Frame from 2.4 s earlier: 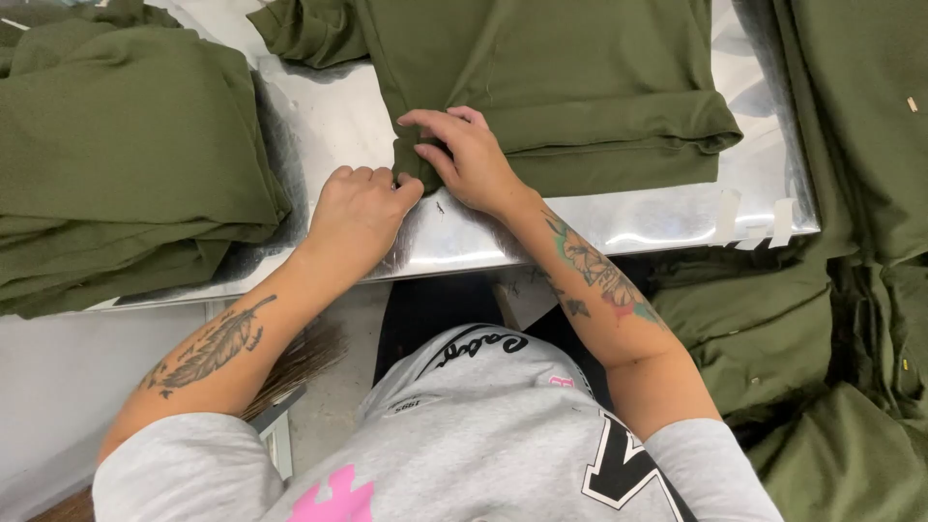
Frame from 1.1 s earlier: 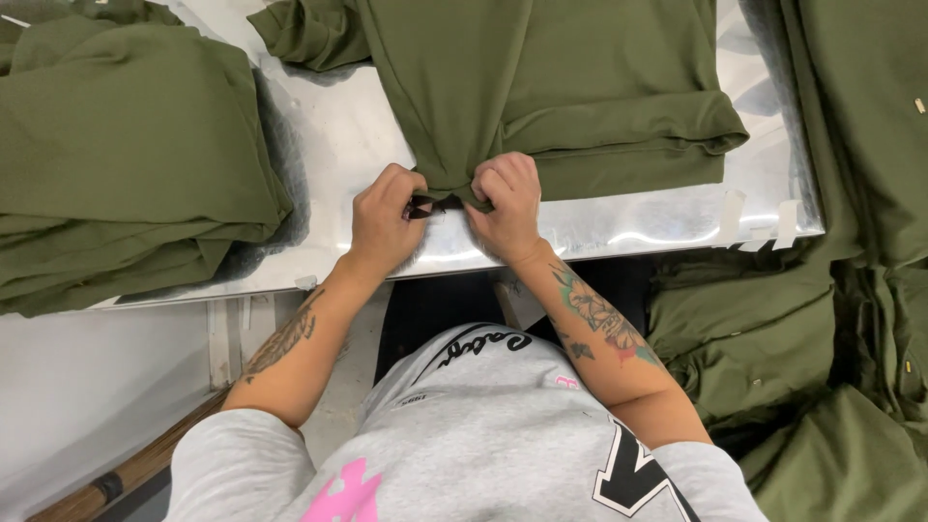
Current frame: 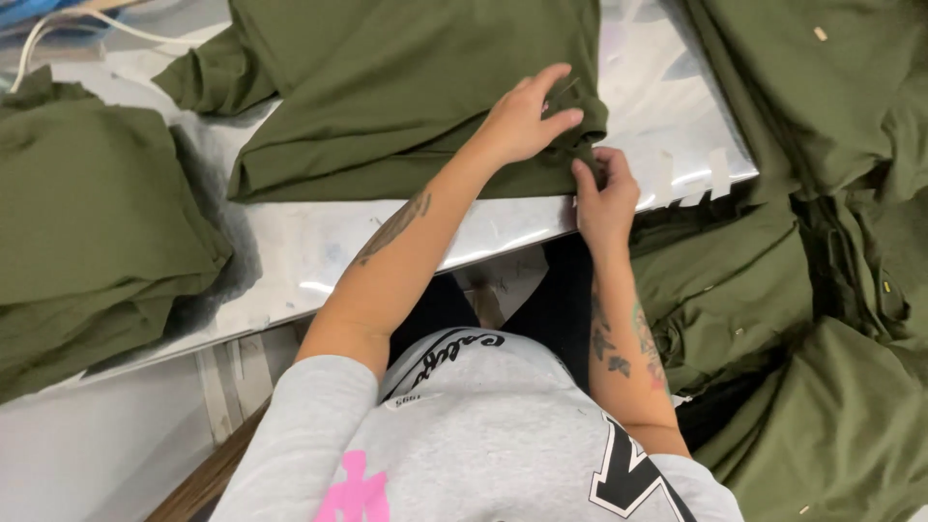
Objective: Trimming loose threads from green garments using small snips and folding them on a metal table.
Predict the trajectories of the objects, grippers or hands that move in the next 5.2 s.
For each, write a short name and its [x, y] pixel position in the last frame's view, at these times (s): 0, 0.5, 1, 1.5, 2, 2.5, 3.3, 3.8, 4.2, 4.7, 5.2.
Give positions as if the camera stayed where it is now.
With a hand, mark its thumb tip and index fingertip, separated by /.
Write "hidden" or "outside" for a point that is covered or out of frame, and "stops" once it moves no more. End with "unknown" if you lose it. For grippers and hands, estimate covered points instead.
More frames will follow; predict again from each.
olive green long-sleeved shirt: [428, 87] [404, 101] [411, 102] [407, 101] [404, 104] [408, 105] [413, 104] [410, 106] [409, 108] [407, 114] [407, 118]
pink thread snips: hidden hidden [476, 197] [453, 204] [492, 226] [494, 209] [457, 207] [447, 219] [449, 222] [445, 214] [468, 210]
left hand: [577, 115]/[567, 68] [429, 173]/[442, 173] [485, 200]/[488, 194] [472, 211]/[473, 206] [491, 233]/[494, 213] [492, 212]/[487, 208] [482, 215]/[483, 202] [477, 212]/[473, 207] [482, 214]/[477, 208] [486, 210]/[473, 188] [508, 218]/[497, 206]
right hand: [581, 163]/[587, 158] [539, 203]/[529, 207] [536, 214]/[533, 224] [513, 204]/[512, 207] [520, 201]/[515, 205] [523, 202]/[521, 205] [509, 218]/[521, 221] [518, 221]/[524, 234] [497, 227]/[510, 236] [515, 227]/[515, 245] [517, 230]/[533, 254]

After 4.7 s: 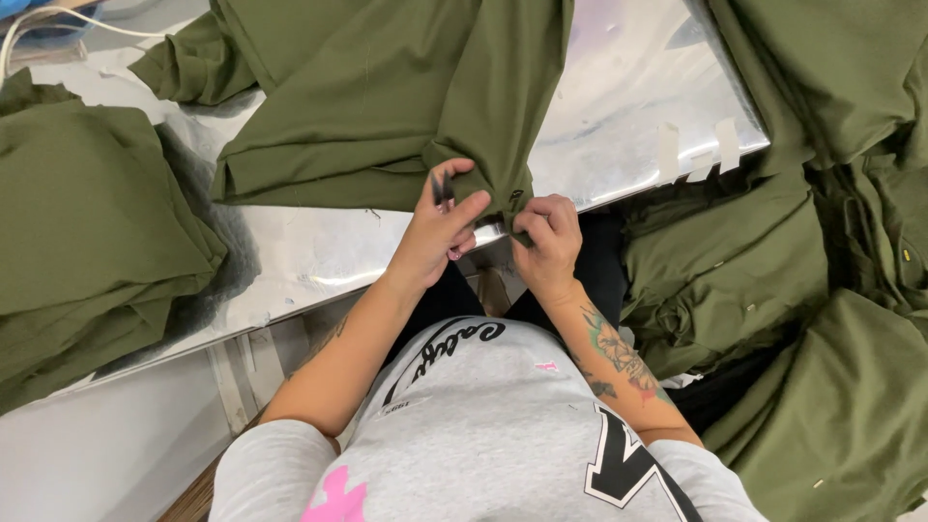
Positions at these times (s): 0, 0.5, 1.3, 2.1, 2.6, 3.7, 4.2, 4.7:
pink thread snips: [444, 199] [467, 194] [478, 199] [485, 211] [470, 212] stops
left hand: [486, 193]/[472, 170] [510, 200]/[498, 188] [512, 204]/[513, 181] [506, 202]/[515, 189] [495, 207]/[496, 181] [497, 214]/[484, 167] [499, 213]/[482, 156] [498, 215]/[481, 157]
right hand: [517, 209]/[518, 228] [519, 212]/[537, 236] [529, 205]/[521, 213] [529, 200]/[525, 199] [515, 204]/[513, 203] [518, 210]/[516, 210] stops

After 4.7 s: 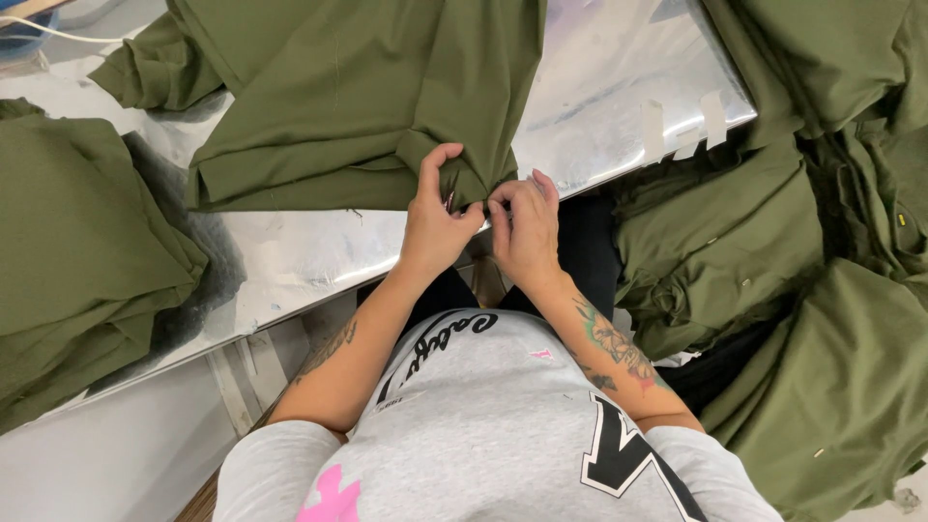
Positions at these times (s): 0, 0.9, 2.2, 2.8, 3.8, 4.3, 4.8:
olive green long-sleeved shirt: [370, 99] [368, 96] [368, 76] [368, 76] [369, 99] [361, 96] [359, 92]
pink thread snips: [450, 200] [442, 197] [655, 176] [672, 169] [455, 241] [409, 201] [387, 214]
small piece of white tape: hidden hidden [682, 156] [686, 159] [536, 170] [429, 178] [427, 176]
left hand: [480, 207]/[458, 147] [475, 200]/[455, 149] [657, 184]/[649, 165] [671, 177]/[664, 159] [482, 235]/[478, 192] [435, 190]/[426, 140] [430, 200]/[418, 156]
right hand: [493, 201]/[494, 204] [491, 201]/[492, 203] [683, 164]/[678, 162] [687, 165]/[681, 165] [482, 231]/[514, 200] [475, 205]/[485, 193] [464, 186]/[464, 180]

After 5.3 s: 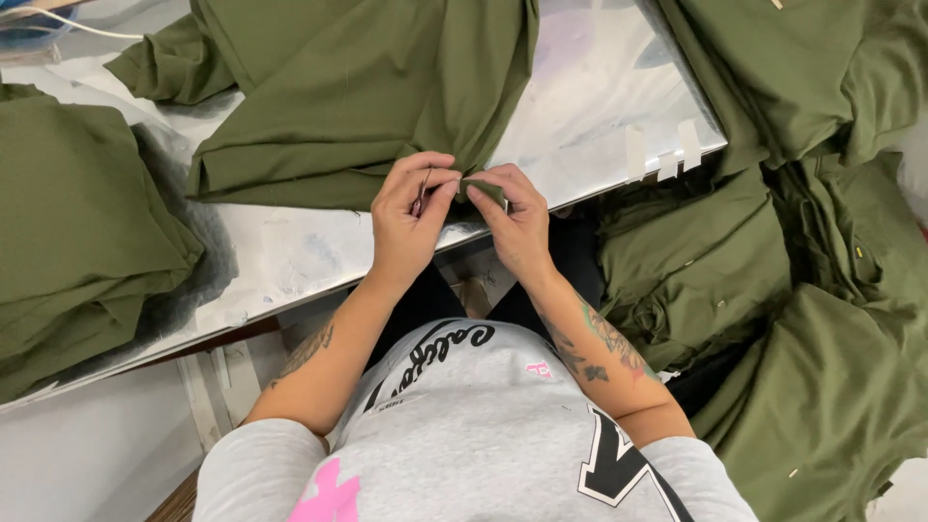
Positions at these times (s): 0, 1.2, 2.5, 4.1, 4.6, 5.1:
olive green long-sleeved shirt: [370, 94] [374, 107] [420, 131] hidden hidden [478, 7]
pink thread snips: [420, 199] hidden [158, 104] stops
small piece of white tape: [458, 178] [483, 271] hidden hidden hidden hidden
left hand: [451, 181]/[457, 175] [479, 239]/[486, 217] [246, 12]/outside unknown
right hand: [470, 188]/[466, 178] [537, 141]/[525, 143] [620, 85]/[636, 51] unknown

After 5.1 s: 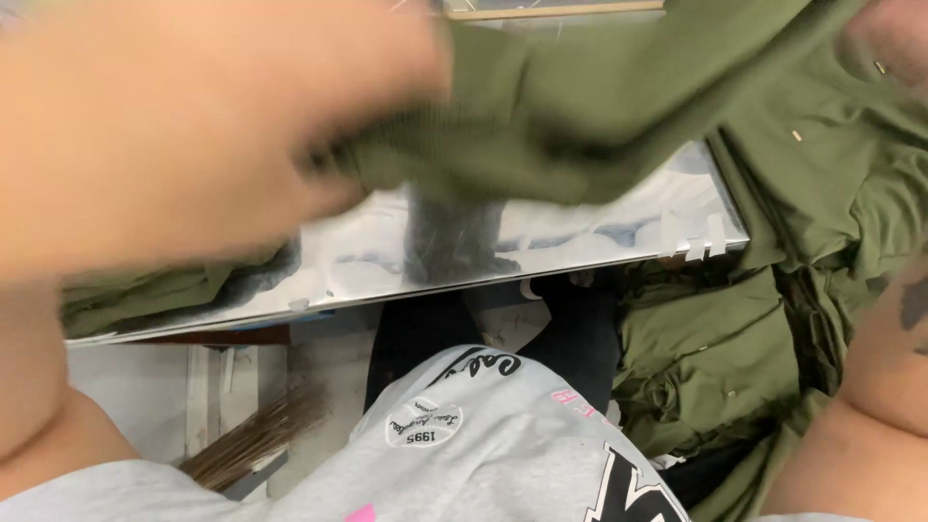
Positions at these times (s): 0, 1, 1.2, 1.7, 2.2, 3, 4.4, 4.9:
olive green long-sleeved shirt: [580, 109] [473, 178] [457, 175] [447, 175] [61, 193] [22, 246] [70, 195] [70, 195]
right hand: [740, 130]/[703, 105] [532, 157]/[569, 122] [475, 185]/[508, 116] [414, 179]/[426, 123] outside [60, 291]/outside [427, 184]/[424, 135] [851, 243]/[855, 241]

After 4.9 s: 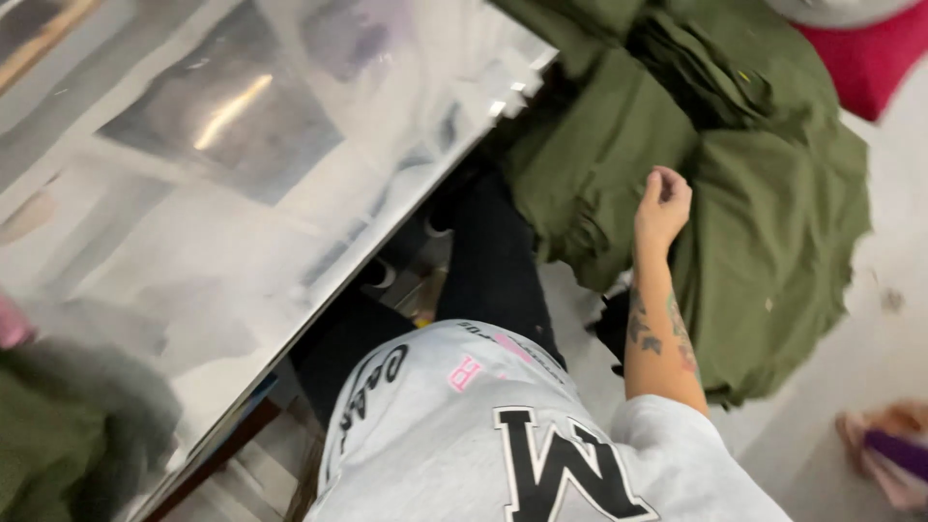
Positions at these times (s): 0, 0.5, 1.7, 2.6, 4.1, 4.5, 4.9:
pink thread snips: [12, 322] hidden hidden hidden hidden hidden [324, 216]
olive green long-sleeved shirt: [594, 167] [594, 167] [693, 268] [326, 191] [295, 176] [328, 171] [300, 167]
right hand: [658, 172]/[660, 169] [640, 248]/[690, 247] [753, 280]/[757, 280] [401, 260]/[414, 213] [487, 154]/[472, 132] [418, 186]/[413, 161] [396, 196]/[400, 200]

